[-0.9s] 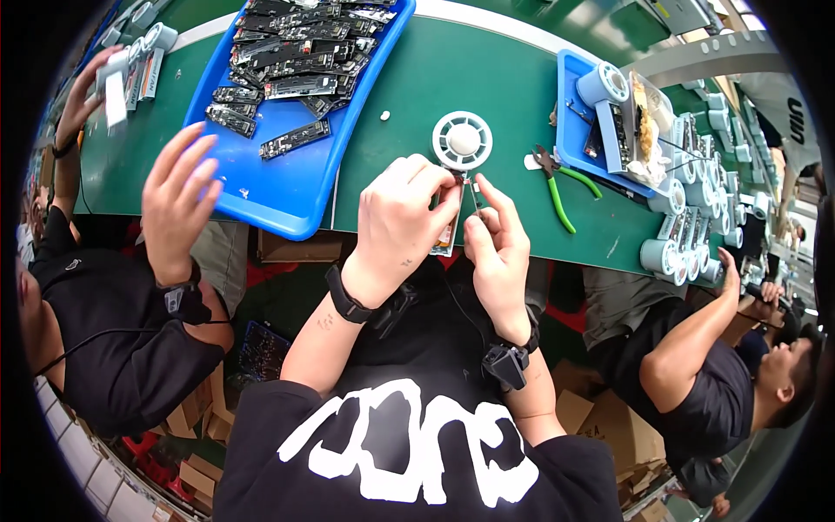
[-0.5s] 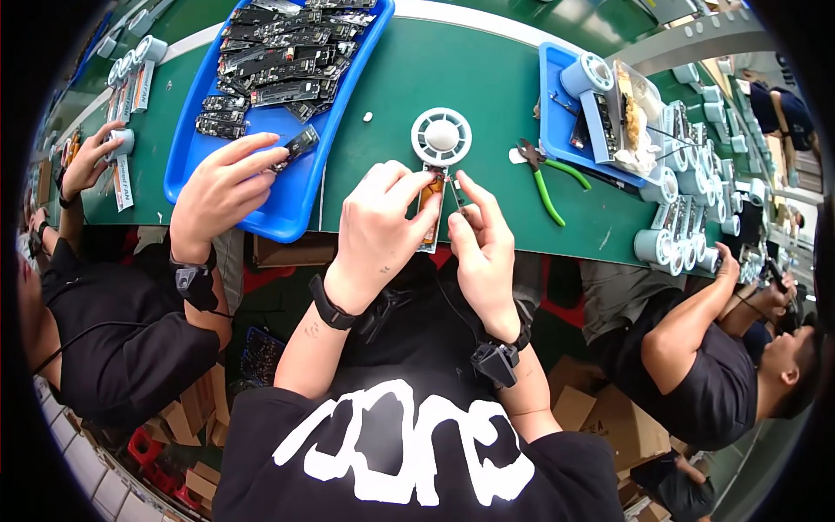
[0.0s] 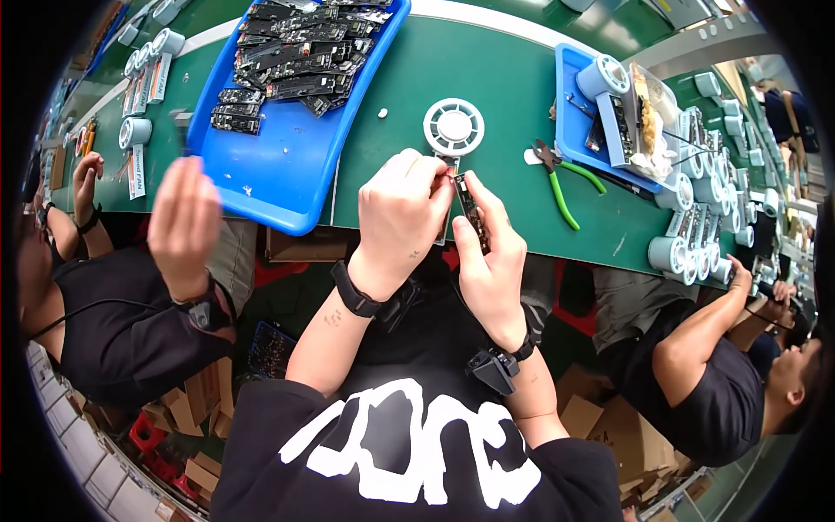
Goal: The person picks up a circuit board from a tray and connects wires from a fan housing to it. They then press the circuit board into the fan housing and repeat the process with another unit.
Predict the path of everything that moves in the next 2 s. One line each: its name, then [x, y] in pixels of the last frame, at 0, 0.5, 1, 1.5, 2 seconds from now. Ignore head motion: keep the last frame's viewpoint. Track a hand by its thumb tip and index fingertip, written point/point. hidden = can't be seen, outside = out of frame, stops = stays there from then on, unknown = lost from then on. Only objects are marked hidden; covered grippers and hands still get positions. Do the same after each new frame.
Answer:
black circuit board: [472, 211] [466, 194] [495, 223] [474, 190] [475, 197]
light blue handheld fan housing: [450, 159] [443, 162] [465, 190] [450, 160] [447, 164]
left hand: [444, 179]/[439, 172] [427, 175]/[429, 163] [454, 196]/[442, 192] [440, 178]/[436, 167] [432, 174]/[435, 159]
right hand: [461, 217]/[470, 172] [457, 210]/[464, 164] [487, 240]/[489, 198] [468, 193]/[476, 159] [474, 201]/[477, 168]

